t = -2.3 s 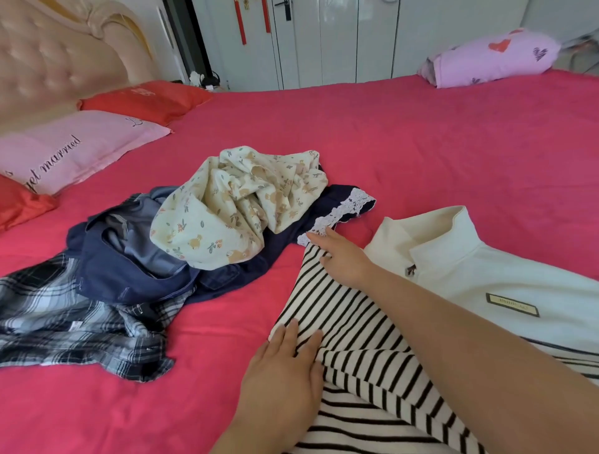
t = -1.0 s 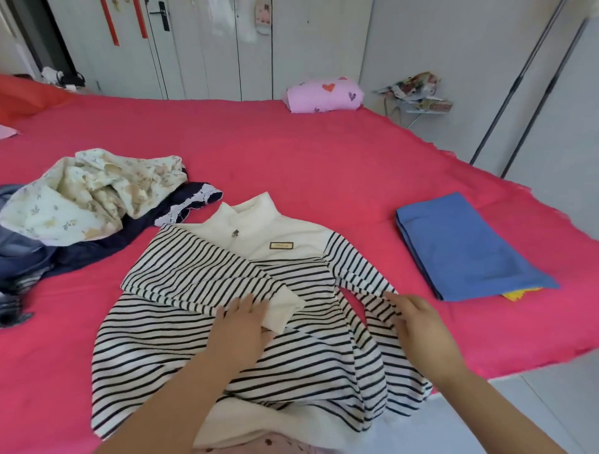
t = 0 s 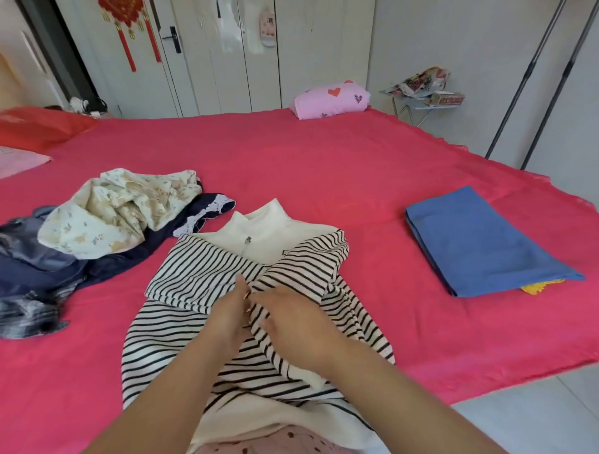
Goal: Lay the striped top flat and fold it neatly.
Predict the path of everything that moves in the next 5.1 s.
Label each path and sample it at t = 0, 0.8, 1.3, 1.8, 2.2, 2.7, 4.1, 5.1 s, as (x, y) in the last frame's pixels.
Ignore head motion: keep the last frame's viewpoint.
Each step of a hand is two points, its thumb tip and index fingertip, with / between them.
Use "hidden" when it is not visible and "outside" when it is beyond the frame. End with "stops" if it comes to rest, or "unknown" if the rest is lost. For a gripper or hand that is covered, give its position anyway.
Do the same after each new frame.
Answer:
black and white striped top: (257, 314) (257, 317) (264, 312) (265, 317) (270, 316) stops
left hand: (243, 274)/(259, 280) (258, 303)/(280, 323) (178, 289)/(182, 305) (188, 311)/(193, 306) (175, 275)/(178, 275) (175, 277)/(180, 277) (179, 281)/(176, 291) (166, 293)/(161, 275)
right hand: (263, 316)/(249, 295) (258, 339)/(238, 339) (324, 289)/(313, 286) (303, 225)/(313, 210) (339, 217)/(340, 217) (345, 219)/(352, 230) (319, 273)/(319, 253) (316, 265)/(314, 251)

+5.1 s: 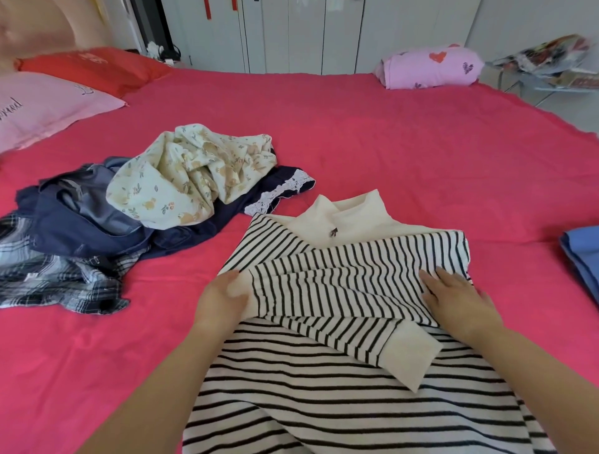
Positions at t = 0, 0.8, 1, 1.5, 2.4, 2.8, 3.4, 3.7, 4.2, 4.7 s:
black and white striped top: (351, 332) (350, 334) (356, 338) (353, 327) (353, 319) (360, 332) (350, 341) (350, 341) (350, 341) (356, 304)
left hand: (239, 292)/(234, 265) (296, 294)/(283, 262) (276, 304)/(265, 268) (251, 426)/(238, 366) outside/(192, 442) outside outside/(280, 398) (282, 379)/(273, 330) (275, 241)/(273, 220) (288, 219)/(283, 226)
right hand: (427, 290)/(422, 269) (401, 277)/(406, 254) (422, 294)/(425, 269) (488, 436)/(479, 386) outside outside outside/(485, 438) (454, 390)/(443, 343) (466, 270)/(469, 249) (408, 244)/(415, 242)

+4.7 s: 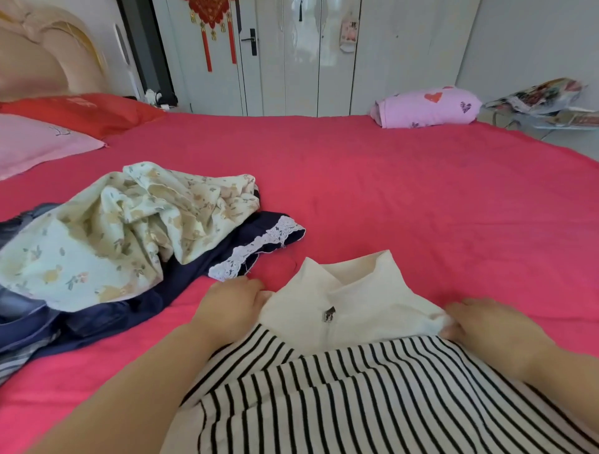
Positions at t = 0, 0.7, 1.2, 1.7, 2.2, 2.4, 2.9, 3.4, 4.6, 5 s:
black and white striped top: (365, 412) (363, 372) (367, 374) (381, 392) outside outside outside outside outside outside
left hand: (265, 286)/(260, 294) (276, 261)/(277, 257) (268, 249)/(268, 252) (271, 223)/(259, 237) (200, 311)/(200, 291) outside outside outside (182, 336)/(165, 344) (198, 348)/(172, 325)
right hand: (435, 322)/(443, 317) (414, 269)/(411, 260) (420, 268)/(426, 273) (454, 248)/(469, 252) outside outside outside outside (558, 355)/(594, 373) (549, 406)/(552, 351)

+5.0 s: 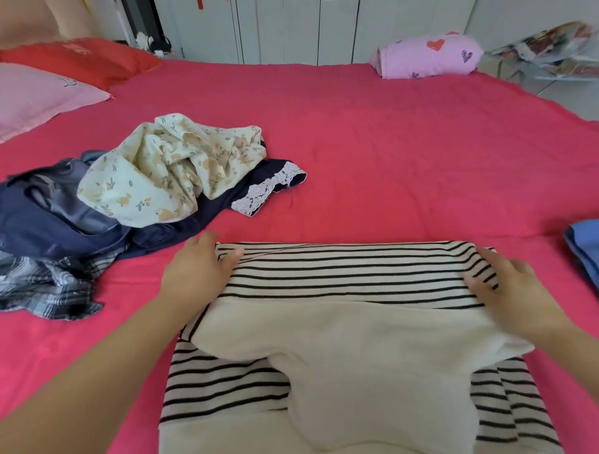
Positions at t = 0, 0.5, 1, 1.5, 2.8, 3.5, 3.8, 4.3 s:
black and white striped top: (356, 337) (357, 355) (358, 373) (356, 372) (355, 351) (351, 355) (351, 355) (344, 353)
left hand: (237, 246)/(215, 235) (201, 306)/(189, 282) (293, 396)/(274, 322) (266, 376)/(296, 342) (263, 306)/(248, 270) (269, 277)/(252, 252) (289, 349)/(274, 297) (345, 398)/(326, 338)
right hand: (465, 280)/(475, 250) (530, 333)/(530, 294) (490, 407)/(485, 364) (461, 402)/(444, 363) (429, 304)/(433, 269) (432, 283)/(438, 262) (456, 337)/(458, 299) (504, 385)/(539, 388)

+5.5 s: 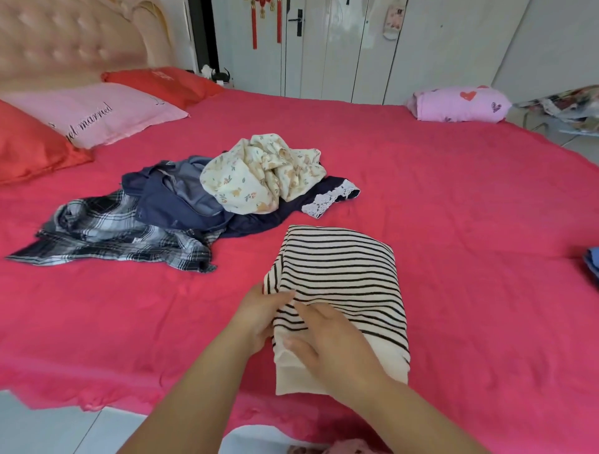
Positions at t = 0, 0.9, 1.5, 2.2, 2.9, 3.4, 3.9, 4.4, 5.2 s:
black and white striped top: (339, 304) (336, 315) (336, 315) (336, 315) (338, 318) (380, 330) outside outside outside
left hand: (295, 298)/(291, 283) (332, 299)/(319, 269) (325, 262)/(316, 238) (324, 312)/(311, 279) (299, 289)/(286, 286) (334, 290)/(322, 295) (562, 264)/(544, 271) outside outside/(594, 259)
right hand: (284, 334)/(294, 293) (340, 300)/(342, 270) (349, 260)/(353, 237) (345, 333)/(346, 302) (372, 315)/(391, 286) (424, 318)/(430, 278) outside outside outside

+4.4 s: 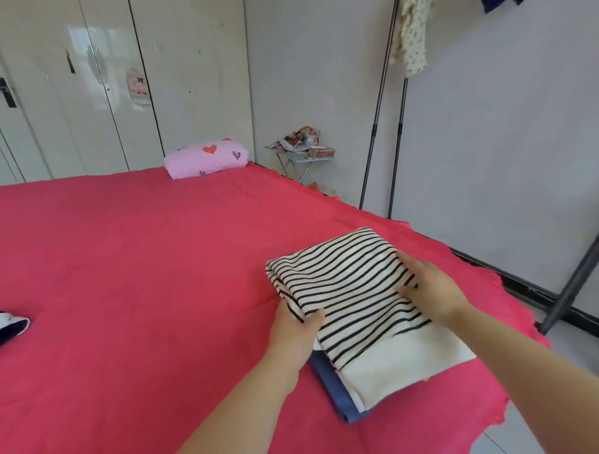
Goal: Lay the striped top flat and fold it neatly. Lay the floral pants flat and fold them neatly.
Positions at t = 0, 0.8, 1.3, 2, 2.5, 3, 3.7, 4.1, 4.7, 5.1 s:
black and white striped top: (360, 314) (348, 326) (337, 326) stops
cream floral pants: outside outside outside outside outside outside outside outside (208, 370) (89, 342)
left hand: (321, 311)/(310, 297) (330, 308)/(293, 288) (361, 318)/(318, 287) (231, 394)/(218, 343) outside unknown
right hand: (396, 286)/(396, 250) (340, 276)/(339, 256) (361, 299)/(363, 280) (266, 384)/(274, 348) outside outside outside outside (93, 372)/(24, 411) unknown

